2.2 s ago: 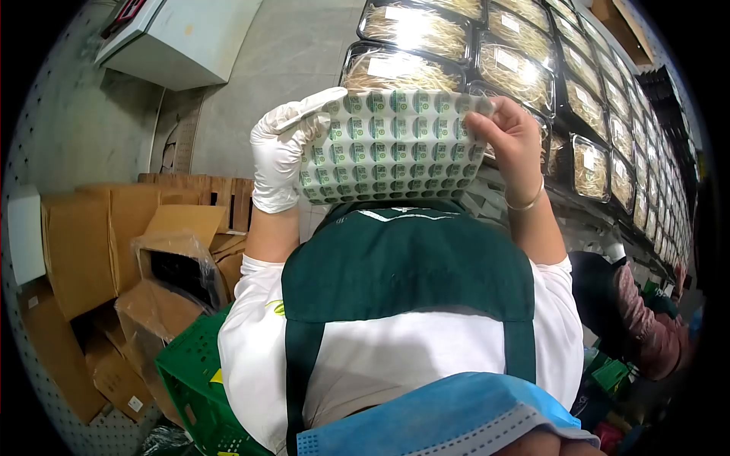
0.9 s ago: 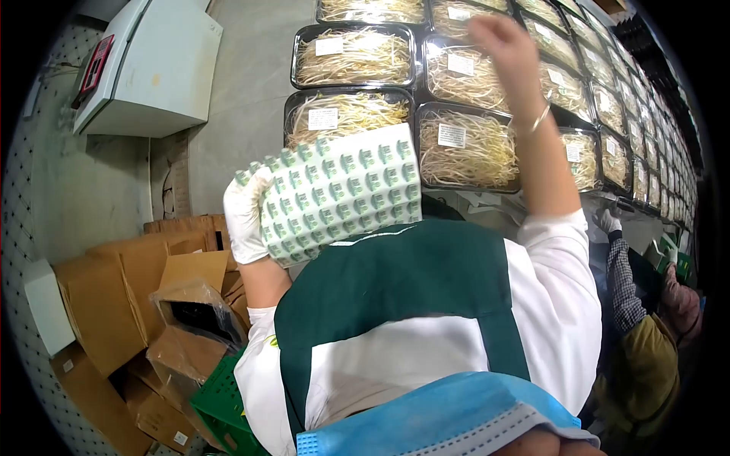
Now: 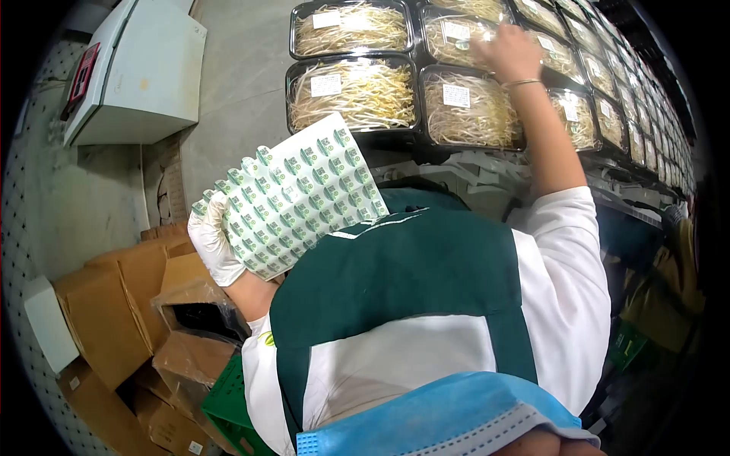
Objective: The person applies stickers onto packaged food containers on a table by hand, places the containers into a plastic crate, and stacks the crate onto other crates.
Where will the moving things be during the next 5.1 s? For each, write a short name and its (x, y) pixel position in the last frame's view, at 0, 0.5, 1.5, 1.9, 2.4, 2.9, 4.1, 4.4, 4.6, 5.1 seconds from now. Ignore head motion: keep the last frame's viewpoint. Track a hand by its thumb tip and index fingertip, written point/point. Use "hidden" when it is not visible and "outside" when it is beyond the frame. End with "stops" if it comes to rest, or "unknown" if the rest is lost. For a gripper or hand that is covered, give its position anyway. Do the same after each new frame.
sheet of green stickers: (297, 196) (298, 200) (298, 182) (309, 140) (291, 143) (274, 147) (196, 73) outside outside outside
left hand: (218, 195)/(220, 190) (222, 195)/(222, 191) (249, 148)/(255, 143) (259, 112)/(265, 107) (217, 149)/(224, 141) (199, 161)/(204, 156) (162, 76)/(166, 73) outside outside outside
right hand: (477, 39)/(502, 27) (485, 95)/(498, 77) (279, 123)/(254, 111) (315, 89)/(303, 82) (367, 10)/outside outside outside outside outside outside

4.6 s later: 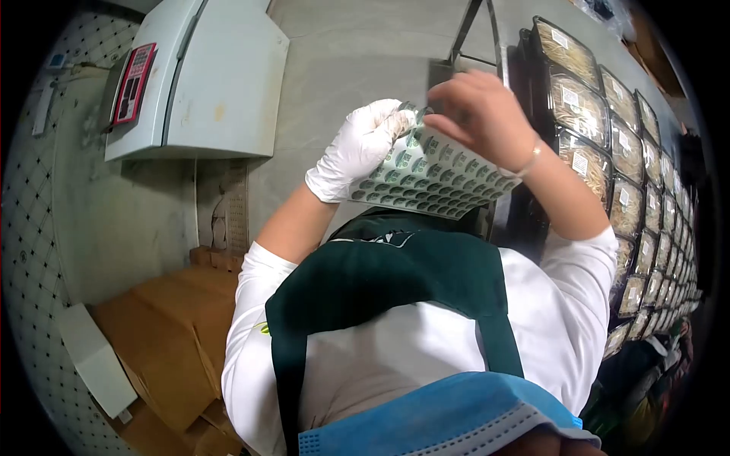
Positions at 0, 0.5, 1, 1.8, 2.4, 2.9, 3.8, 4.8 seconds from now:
sheet of green stickers: (428, 173) (412, 182) (502, 262) (580, 354) (637, 357) (632, 368) (656, 369) hidden
round green sticker: hidden hidden hidden hidden (631, 385) (618, 399) (651, 389) hidden
left hand: (403, 121)/(411, 122) (361, 132)/(369, 137) unknown
right hand: (438, 118)/(446, 102) (566, 40)/(574, 46) unknown

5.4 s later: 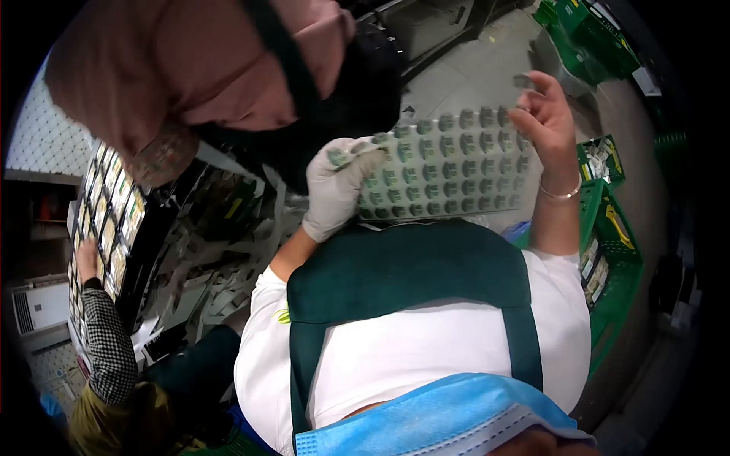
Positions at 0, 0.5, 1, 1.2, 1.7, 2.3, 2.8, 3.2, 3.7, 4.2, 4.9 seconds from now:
sheet of green stickers: (443, 169) (515, 60) (539, 61) (523, 41) outside outside (426, 10) (422, 9) (416, 5) outside outside
round green sticker: (521, 81) (525, 25) hidden hidden hidden hidden hidden hidden hidden hidden hidden
left hand: (378, 157)/(373, 149) (484, 53)/(483, 50) (528, 45)/(523, 45) (519, 26)/(514, 26) outside outside (404, 11)/(400, 11) (401, 11)/(397, 11) (401, 7)/(398, 8) (407, 1)/(404, 3) outside
right hand: (513, 112)/(521, 75) (531, 48)/(529, 23) (560, 68)/(557, 50) (546, 49)/(542, 33) outside outside outside outside outside outside outside

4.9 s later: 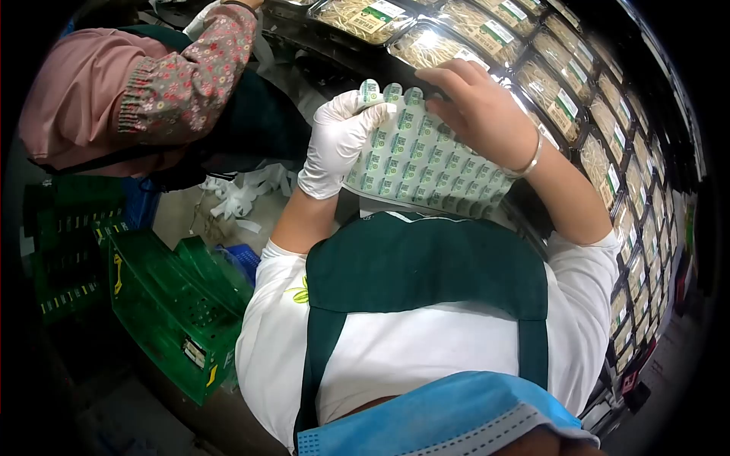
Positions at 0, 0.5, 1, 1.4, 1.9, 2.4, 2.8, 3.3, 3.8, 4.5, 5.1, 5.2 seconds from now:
sheet of green stickers: (424, 157) (419, 146) (405, 113) (391, 118) (406, 112) (411, 121) (443, 128) (469, 164) (466, 181) (480, 200) (448, 190) (452, 196)
left hand: (388, 109)/(388, 101) (387, 91)/(395, 85) (336, 87)/(340, 84) (328, 90)/(331, 90) (346, 75)/(349, 78) (349, 83)/(347, 79) (386, 76)/(388, 70) (427, 101)/(431, 93) (430, 127)/(432, 120) (488, 173)/(494, 168) (419, 155)/(420, 151) (425, 158)/(427, 153)
right hand: (435, 102)/(426, 76) (437, 106)/(434, 96) (558, 0)/(566, 10) (600, 41)/(611, 49) (621, 87)/(630, 90) (621, 120)/(639, 122) (610, 132)/(618, 119) (546, 174)/(551, 169) (596, 169)/(601, 178) (506, 166)/(509, 163) (571, 209)/(581, 206) (572, 211)/(588, 208)

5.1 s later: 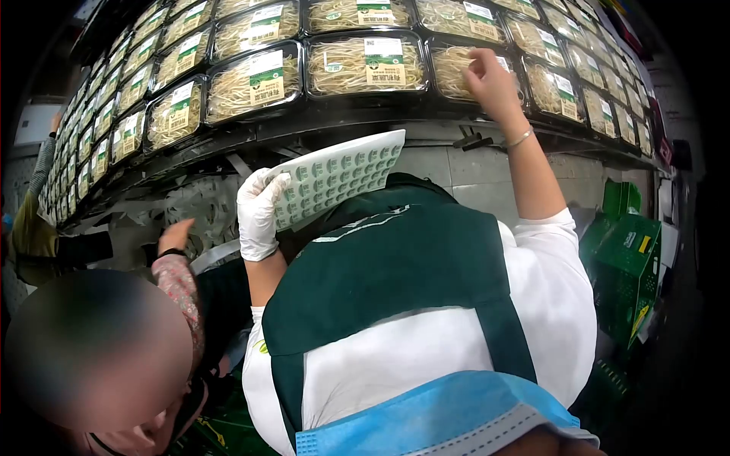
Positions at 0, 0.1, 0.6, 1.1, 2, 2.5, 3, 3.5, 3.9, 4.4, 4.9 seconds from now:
sheet of green stickers: (336, 177) (342, 179) (395, 183) (547, 155) (515, 246) (561, 224) (568, 229) (563, 246) (540, 234) (529, 230) (527, 231)
left hand: (285, 179)/(284, 175) (290, 177)/(289, 171) (328, 193)/(327, 188) (505, 131)/(501, 121) (473, 267)/(464, 259) (542, 235)/(536, 215) (546, 247)/(546, 241) (542, 254)/(540, 247) (512, 250)/(512, 245) (502, 258)/(497, 255) (505, 270)/(500, 268)
right hand: (462, 71)/(469, 58) (467, 71)/(478, 52) (554, 92)/(560, 95) (569, 132)/(565, 108) (541, 192)/(540, 186) (585, 178)/(583, 166) (588, 185)/(584, 184) (579, 213)/(577, 216) (571, 92)/(568, 90) (534, 26)/(530, 14) outside

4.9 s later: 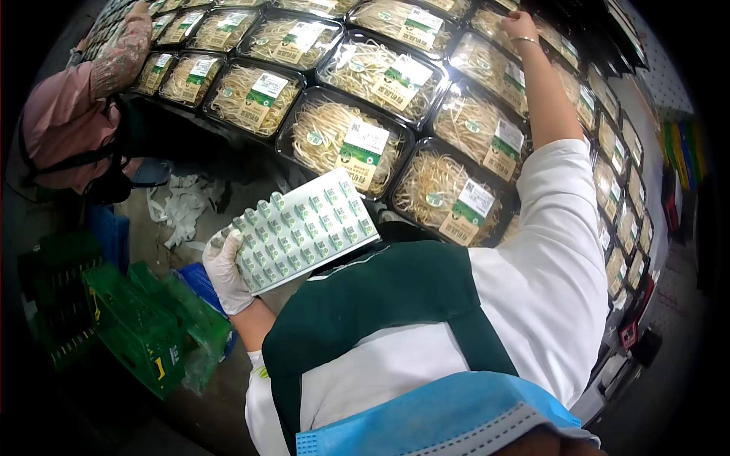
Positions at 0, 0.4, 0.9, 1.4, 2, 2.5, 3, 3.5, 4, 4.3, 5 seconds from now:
sheet of green stickers: (302, 231) (299, 232) (301, 231) (360, 237) (482, 212) (411, 225) (409, 230) (405, 236) (465, 273) (490, 295) (480, 360)
left hand: (235, 232)/(235, 227) (235, 247)/(240, 237) (227, 239)/(236, 239) (312, 202)/(321, 188) (408, 166)/(416, 153) (335, 229)/(336, 219) (347, 239)/(353, 230) (356, 247)/(357, 233) (405, 277)/(404, 265) (444, 285)/(447, 277) (454, 358)/(459, 345)
right hand: (500, 19)/(511, 12) outside outside (373, 199)/(358, 160) (499, 151)/(497, 146) (553, 38)/(566, 41) (600, 89)/(610, 88) (628, 131)/(637, 130) (567, 82)/(572, 73) (575, 88)/(586, 83) (515, 298)/(516, 293)

